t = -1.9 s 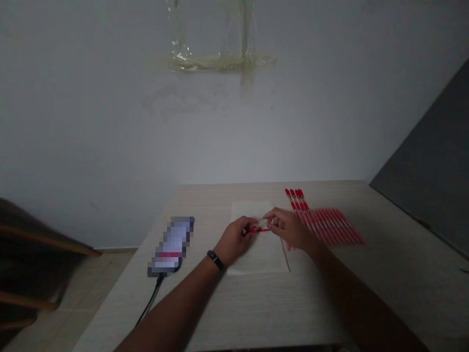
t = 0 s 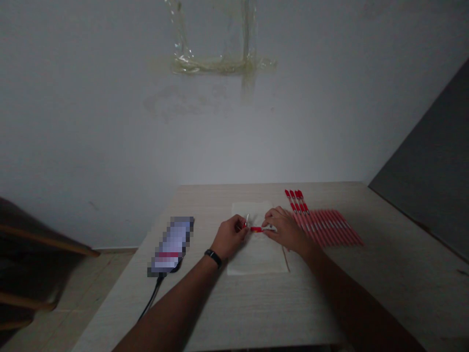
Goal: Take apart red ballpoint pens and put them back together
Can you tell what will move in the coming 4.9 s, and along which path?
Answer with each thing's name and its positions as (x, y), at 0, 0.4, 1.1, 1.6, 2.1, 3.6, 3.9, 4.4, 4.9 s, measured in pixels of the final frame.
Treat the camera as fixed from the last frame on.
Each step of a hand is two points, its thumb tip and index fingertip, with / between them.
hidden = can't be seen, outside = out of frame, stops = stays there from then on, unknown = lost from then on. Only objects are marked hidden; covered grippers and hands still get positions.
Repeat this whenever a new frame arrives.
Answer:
red pen grip section: (256, 230) (256, 229) (264, 217) (263, 221) (264, 221) (266, 221) (266, 222) (265, 222) (259, 219)
right hand: (265, 232)/(263, 229) (261, 231)/(260, 229) (271, 219)/(271, 218) (270, 221)/(270, 221) (271, 221)/(270, 221) (271, 217)/(275, 226) (271, 218)/(275, 228) (271, 216)/(274, 229) (267, 220)/(270, 227)

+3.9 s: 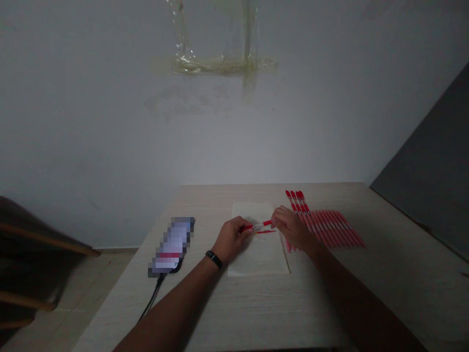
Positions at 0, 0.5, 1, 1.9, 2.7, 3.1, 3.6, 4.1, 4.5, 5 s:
red pen grip section: (267, 223) (266, 223) (260, 220) (253, 220) (254, 220) (259, 227) stops
red ink refill: (265, 232) (265, 232) (265, 232) (263, 235) (276, 217) (268, 225) (268, 220) (266, 223) hidden hidden
right hand: (272, 219)/(276, 229) (272, 217)/(275, 229) (267, 221)/(271, 228) (263, 237)/(263, 236) (273, 217)/(270, 218) (268, 226)/(264, 224) (276, 219)/(275, 219) (272, 222)/(273, 223) (270, 224)/(271, 227) (271, 224)/(272, 227)

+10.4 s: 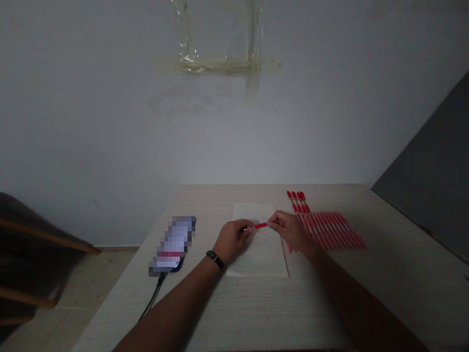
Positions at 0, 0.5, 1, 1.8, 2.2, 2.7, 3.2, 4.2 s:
red pen grip section: (260, 226) (261, 226) (263, 228) (261, 227) (262, 225) (266, 224) (237, 218) (239, 217)
silver pen tip cone: (268, 224) (269, 224) (271, 227) hidden hidden hidden (228, 215) (230, 212)
right hand: (269, 224)/(271, 227) (269, 225)/(270, 227) (270, 222)/(273, 233) (268, 223)/(271, 237) (268, 219)/(271, 235) (271, 217)/(271, 229) (268, 233)/(260, 228) (268, 234)/(262, 231)

